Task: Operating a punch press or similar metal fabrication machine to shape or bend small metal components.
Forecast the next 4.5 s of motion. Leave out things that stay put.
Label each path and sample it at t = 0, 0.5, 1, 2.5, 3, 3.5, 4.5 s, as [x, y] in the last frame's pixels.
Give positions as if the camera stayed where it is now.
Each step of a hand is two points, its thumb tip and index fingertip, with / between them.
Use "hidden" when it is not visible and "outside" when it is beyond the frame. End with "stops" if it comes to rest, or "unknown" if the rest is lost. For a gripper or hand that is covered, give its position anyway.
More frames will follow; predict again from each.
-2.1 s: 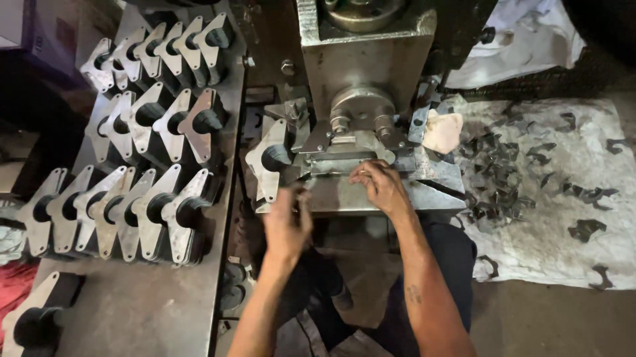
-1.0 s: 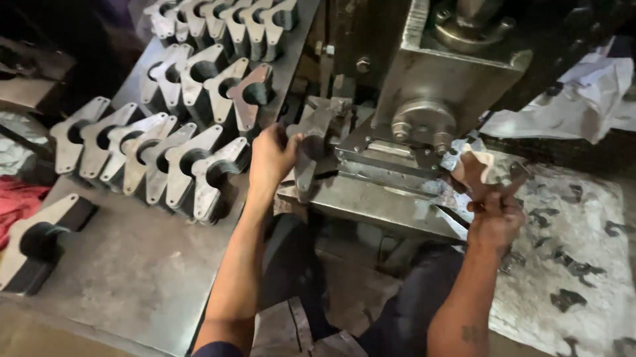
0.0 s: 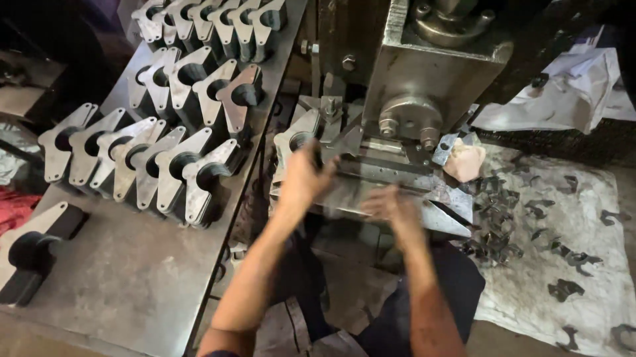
flat notched metal plate: [336, 149] [349, 166] [351, 163] [399, 156] [400, 152] [398, 161] hidden
notched metal bracket plate: [285, 143] [285, 143] [285, 143] [285, 143] [285, 143] [289, 146] [350, 162]
left hand: [331, 158]/[318, 145] [347, 185]/[344, 185] [343, 225]/[341, 218] [372, 205]/[376, 203] [312, 169]/[304, 163] [283, 143]/[266, 147] [352, 179]/[347, 185]
right hand: [399, 187]/[378, 192] [361, 178]/[355, 183] [363, 176]/[359, 188] [387, 181]/[378, 181] [390, 187]/[380, 181] [395, 171]/[414, 160] [362, 178]/[359, 186]

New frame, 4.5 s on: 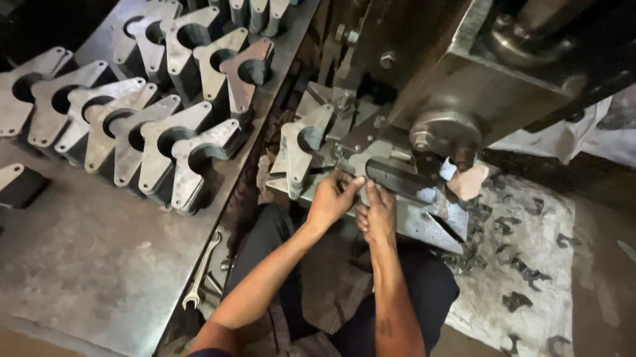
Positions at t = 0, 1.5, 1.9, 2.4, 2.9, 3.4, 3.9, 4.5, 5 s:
notched metal bracket plate: [360, 163] [371, 177] [410, 163] [411, 163] [411, 163] [407, 170] [403, 220] [397, 224] [393, 220]
left hand: [360, 180]/[352, 185] [361, 171]/[363, 172] [369, 194]/[378, 186] [366, 233]/[373, 227] [362, 246]/[367, 241] [358, 255]/[368, 251] [367, 231]/[367, 204] [365, 230]/[366, 213] [358, 227]/[359, 212]
right hand: [370, 181]/[364, 188] [434, 201]/[408, 180] [392, 193]/[381, 189] [396, 191]/[389, 187] [393, 189]/[387, 186] [421, 182]/[424, 177] [419, 222]/[419, 221] [409, 222]/[411, 221] [403, 218]/[413, 187]

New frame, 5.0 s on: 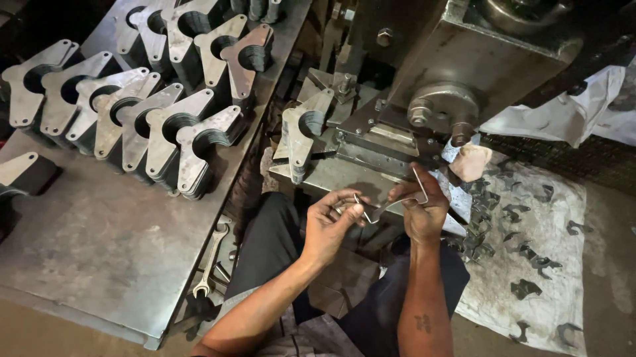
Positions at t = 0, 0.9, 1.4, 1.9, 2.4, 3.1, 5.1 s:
notched metal bracket plate: [394, 200] [389, 195] [379, 195] [376, 195] [386, 201] [368, 209] hidden
left hand: [358, 207]/[360, 194] [356, 209]/[355, 203] [355, 214]/[353, 210] [350, 214]/[349, 211] [347, 192]/[353, 182] [332, 218]/[336, 216] unknown
right hand: [404, 199]/[413, 168] [393, 192]/[401, 168] [380, 194]/[388, 166] [378, 195]/[389, 165] [405, 195]/[415, 176] [375, 233]/[383, 171] outside

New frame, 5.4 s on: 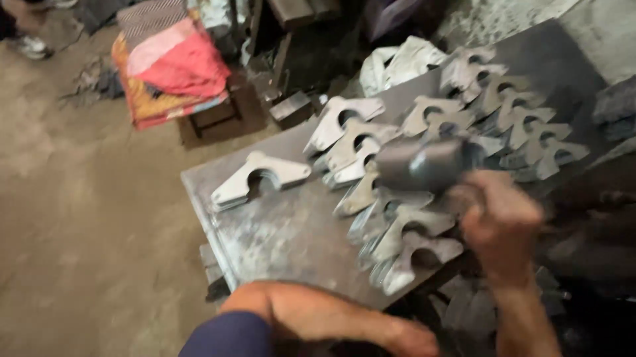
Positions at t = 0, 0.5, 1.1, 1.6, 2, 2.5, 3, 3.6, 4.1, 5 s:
black stepped metal cylinder: [425, 165] [330, 249] [330, 249] [330, 249] [340, 305] [348, 352] outside [332, 310] outside [604, 97]
left hand: outside outside outside [346, 276]/[283, 235] [323, 310]/[345, 262] outside/[352, 307] outside/[361, 326] [321, 341]/[326, 275] outside/[413, 323] unknown
right hand: [473, 188]/[470, 178] [401, 309]/[408, 278] outside outside outside/[420, 353] outside outside outside outside [552, 107]/[625, 101]

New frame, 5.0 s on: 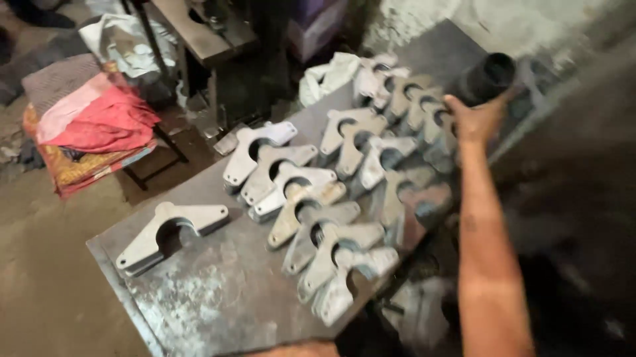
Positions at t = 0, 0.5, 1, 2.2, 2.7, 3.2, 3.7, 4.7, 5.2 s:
flat notched metal plate: hidden hidden hidden outside [494, 350] [491, 341] outside outside outside
flat notched metal plate: hidden hidden hidden [453, 296] [453, 296] [453, 296] [453, 296] [453, 296] [447, 275]
black stepped metal cylinder: [483, 81] [455, 68] [452, 57] hidden hidden hidden hidden hidden hidden
right hand: [445, 99]/[504, 81] [441, 77]/[470, 74] [452, 140]/[456, 133] outside outside outside outside outside outside

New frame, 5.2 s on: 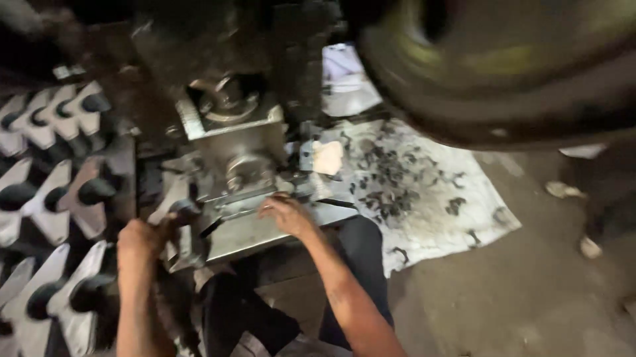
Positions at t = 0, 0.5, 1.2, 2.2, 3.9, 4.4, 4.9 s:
flat notched metal plate: [169, 210] [164, 211] [233, 200] [251, 202] [268, 175] stops
left hand: [176, 219]/[155, 237] [184, 225]/[175, 232] [235, 199]/[234, 214] [240, 219]/[229, 202] [275, 275]/[277, 273] unknown
right hand: [272, 211]/[260, 205] [291, 193]/[283, 183] [253, 215]/[252, 222] [273, 203]/[266, 222] [261, 209]/[260, 203] [262, 208]/[256, 200] [267, 206]/[258, 202]

